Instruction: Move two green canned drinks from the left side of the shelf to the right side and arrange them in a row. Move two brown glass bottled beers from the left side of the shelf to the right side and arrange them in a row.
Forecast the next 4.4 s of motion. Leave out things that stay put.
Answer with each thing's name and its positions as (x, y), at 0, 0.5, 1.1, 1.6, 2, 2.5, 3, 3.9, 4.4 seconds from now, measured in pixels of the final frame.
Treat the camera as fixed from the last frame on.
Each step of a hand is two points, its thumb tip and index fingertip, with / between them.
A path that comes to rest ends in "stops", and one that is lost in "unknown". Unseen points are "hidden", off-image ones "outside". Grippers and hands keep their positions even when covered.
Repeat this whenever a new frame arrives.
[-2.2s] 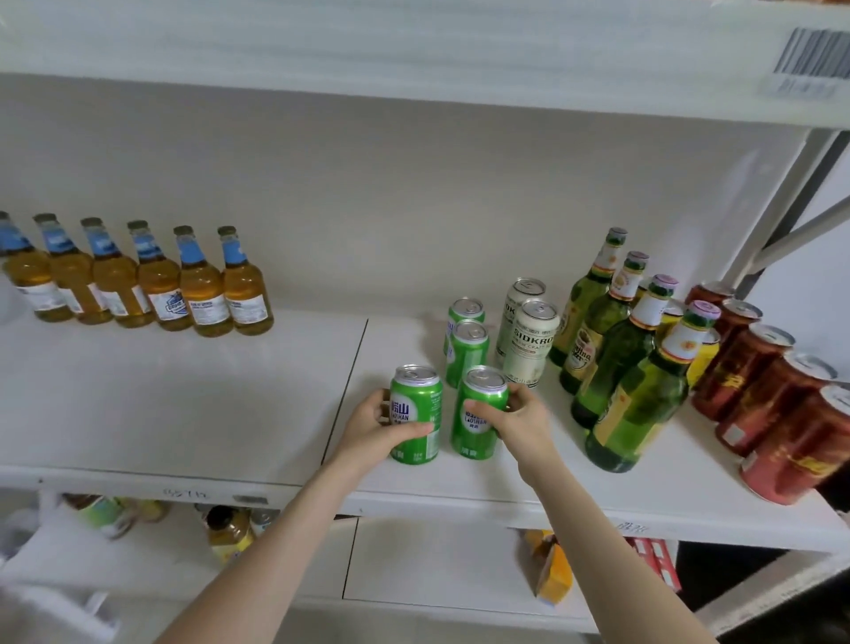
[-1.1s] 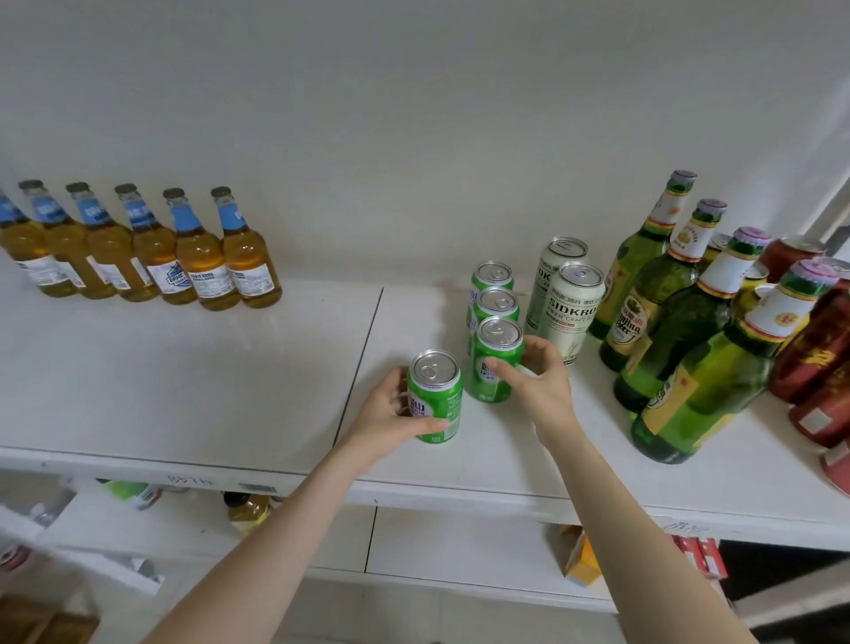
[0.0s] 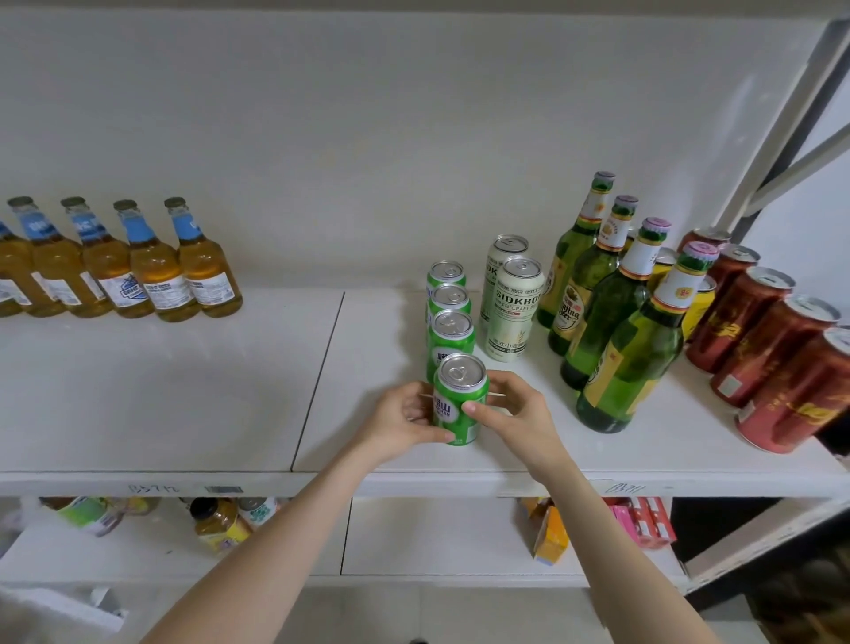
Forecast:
green drink can: (460, 398) (456, 385) (469, 380) stops
brown beer bottle with blue neck label: (158, 268) (158, 268) (158, 268) (158, 268) (158, 268) (158, 268) (158, 268) (175, 271) (160, 282)
left hand: (447, 442)/(441, 402) (442, 428)/(438, 391) (420, 419)/(418, 381) (355, 453)/(344, 396) (262, 477)/(255, 410) (99, 473)/(102, 405) (97, 375)/(93, 322) (190, 299)/(175, 275) (177, 309)/(171, 284)
right hand: (462, 406)/(474, 379) (459, 393)/(472, 368) (471, 399)/(497, 375) (472, 464)/(503, 415) (365, 477)/(404, 409) (198, 478)/(242, 414) (165, 379)/(200, 325) (194, 278)/(232, 257) (186, 282)/(217, 263)

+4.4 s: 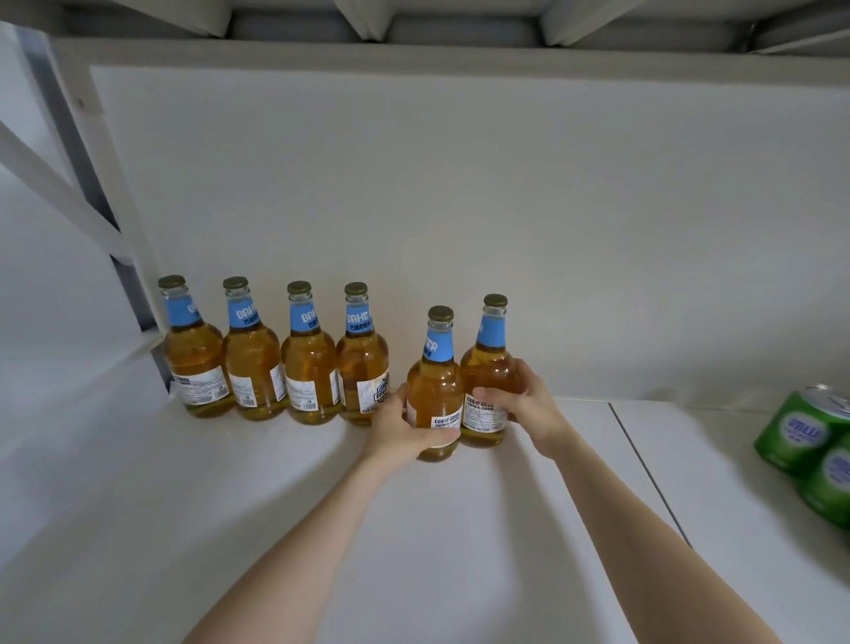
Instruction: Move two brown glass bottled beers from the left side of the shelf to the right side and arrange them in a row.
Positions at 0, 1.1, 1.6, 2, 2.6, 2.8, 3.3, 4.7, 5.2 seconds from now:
brown beer bottle with blue neck label: (487, 377) (576, 525) outside outside outside (830, 448) (771, 418) (748, 402) (745, 398)
brown beer bottle with blue neck label: (434, 390) (399, 552) outside outside (787, 506) (729, 459) (687, 412) (681, 397) (681, 394)
left hand: (460, 430)/(432, 391) (439, 599)/(417, 553) outside outside (844, 581)/(762, 514) (777, 522)/(707, 469) (735, 464)/(660, 420) (675, 427)/(644, 406) (677, 425)/(645, 404)
right hand: (474, 394)/(486, 365) (566, 502)/(559, 497) outside/(747, 635) outside outside/(838, 468) (804, 444)/(800, 425) (740, 421)/(759, 404) (738, 435)/(750, 413) (736, 430)/(749, 410)

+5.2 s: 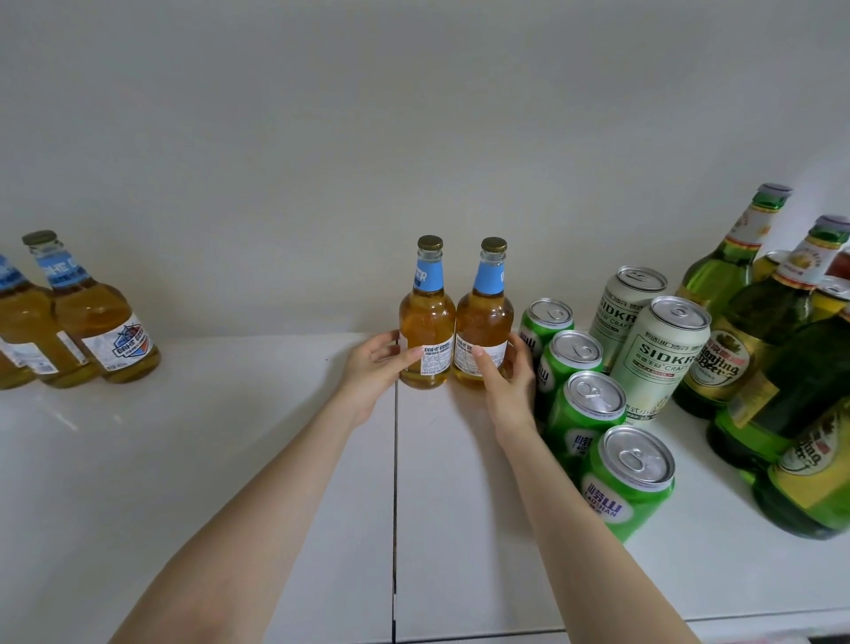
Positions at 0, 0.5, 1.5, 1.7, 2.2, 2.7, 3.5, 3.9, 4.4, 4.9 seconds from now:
brown beer bottle with blue neck label: (97, 317) (97, 317) (97, 317) (97, 317) (97, 317) (97, 317) (97, 317) (99, 317) (107, 327) (94, 371)
brown beer bottle with blue neck label: (33, 325) (33, 325) (33, 325) (33, 325) (33, 325) (33, 325) (33, 325) (52, 320) (53, 335) (21, 379)
left hand: (421, 351)/(408, 334) (409, 367)/(396, 351) outside/(212, 631) outside outside outside (39, 385)/(4, 334) (61, 343)/(59, 324) (71, 356)/(72, 330) (29, 392)/(55, 369)
right hand: (476, 350)/(500, 330) (476, 367)/(503, 361) outside/(434, 599) outside outside/(31, 630) outside/(22, 467) (80, 358)/(139, 304) (83, 327)/(131, 299) (90, 342)/(122, 307) (76, 376)/(118, 351)

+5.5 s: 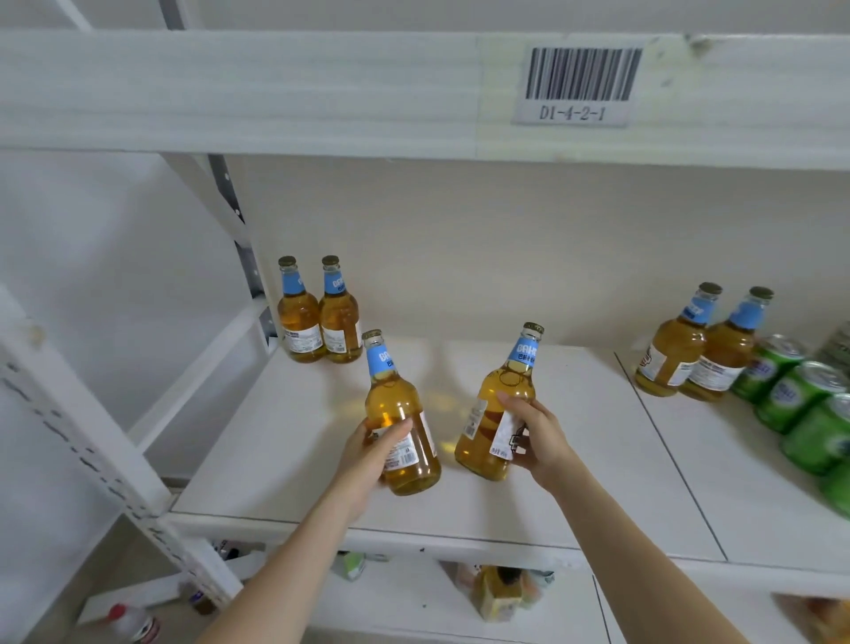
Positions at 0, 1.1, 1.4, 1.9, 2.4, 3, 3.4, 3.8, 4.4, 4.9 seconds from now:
brown beer bottle with blue neck label: (501, 409) (764, 582) outside outside (779, 402) (759, 391) (751, 391) (753, 385) (750, 378) (749, 379)
brown beer bottle with blue neck label: (398, 420) (551, 546) (704, 554) (751, 451) (698, 392) (707, 386) (695, 385) (694, 378) (696, 372) (699, 372)
left hand: (412, 423)/(401, 419) (574, 554)/(537, 522) (730, 563)/(670, 530) (779, 469)/(713, 437) (718, 413)/(670, 381) (728, 416)/(677, 373) (683, 427)/(661, 393) (683, 416)/(663, 387) (686, 409)/(664, 380) (686, 408)/(664, 380)
right hand: (495, 397)/(497, 397) (767, 575)/(726, 532) outside (848, 462)/(833, 444) (757, 410)/(763, 389) (734, 404)/(752, 375) (742, 419)/(759, 392) (743, 409)/(761, 387) (738, 401)/(759, 381) (739, 404)/(756, 383)

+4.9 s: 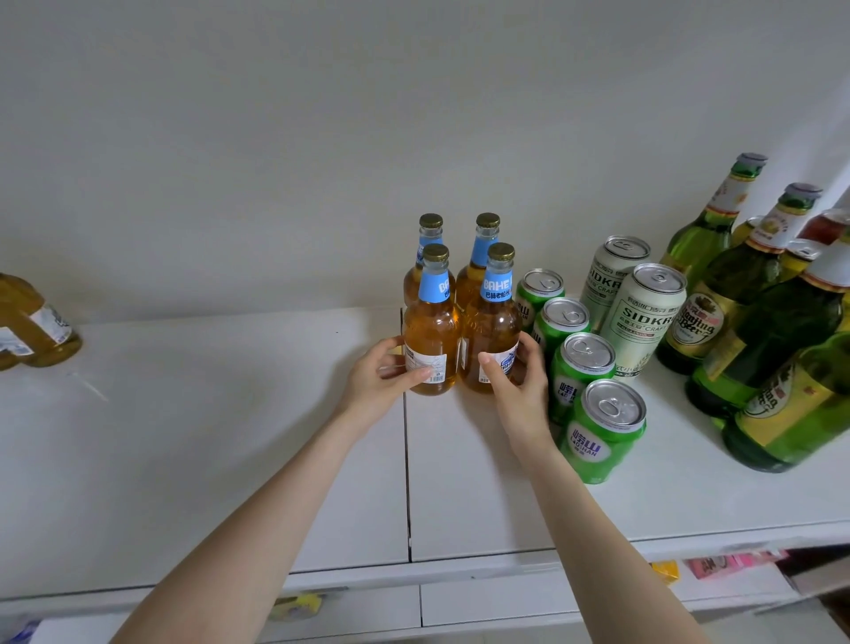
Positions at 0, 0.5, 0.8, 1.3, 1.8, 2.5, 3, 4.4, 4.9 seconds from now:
brown beer bottle with blue neck label: (28, 316) (28, 316) (28, 316) (28, 316) (28, 316) (28, 316) (28, 316) (31, 367) outside
left hand: (430, 370)/(413, 339) (375, 394)/(351, 361) (343, 448)/(320, 398) (214, 631)/(193, 541) outside outside outside outside outside
right hand: (483, 358)/(508, 330) (467, 401)/(510, 364) (457, 470)/(501, 414) (355, 624)/(405, 531) outside/(130, 555) outside/(26, 382) (11, 348)/(52, 296) outside/(31, 363) outside

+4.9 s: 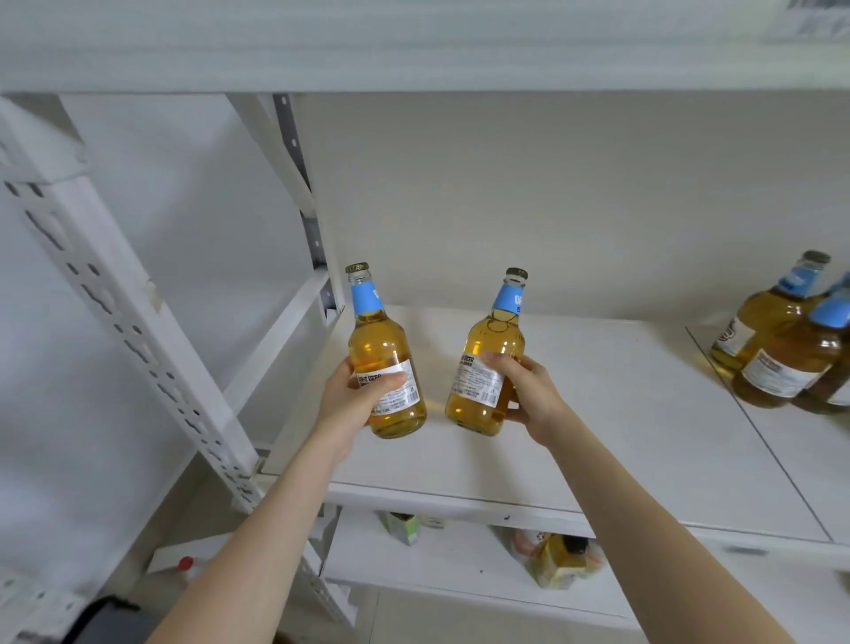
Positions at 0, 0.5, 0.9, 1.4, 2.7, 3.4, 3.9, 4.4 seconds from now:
brown beer bottle with blue neck label: (489, 360) (555, 428) (724, 536) outside outside outside outside outside
brown beer bottle with blue neck label: (382, 359) (430, 425) (581, 515) outside (844, 402) (818, 396) (811, 388) (819, 389)
left hand: (403, 374)/(385, 353) (454, 447)/(431, 415) (605, 545)/(565, 493) outside/(845, 506) outside/(808, 387) (813, 442)/(773, 398) (807, 433)/(769, 393) (800, 437)/(764, 394)
right hand: (481, 357)/(483, 356) (541, 427)/(544, 413) (700, 534)/(699, 502) outside outside outside outside outside

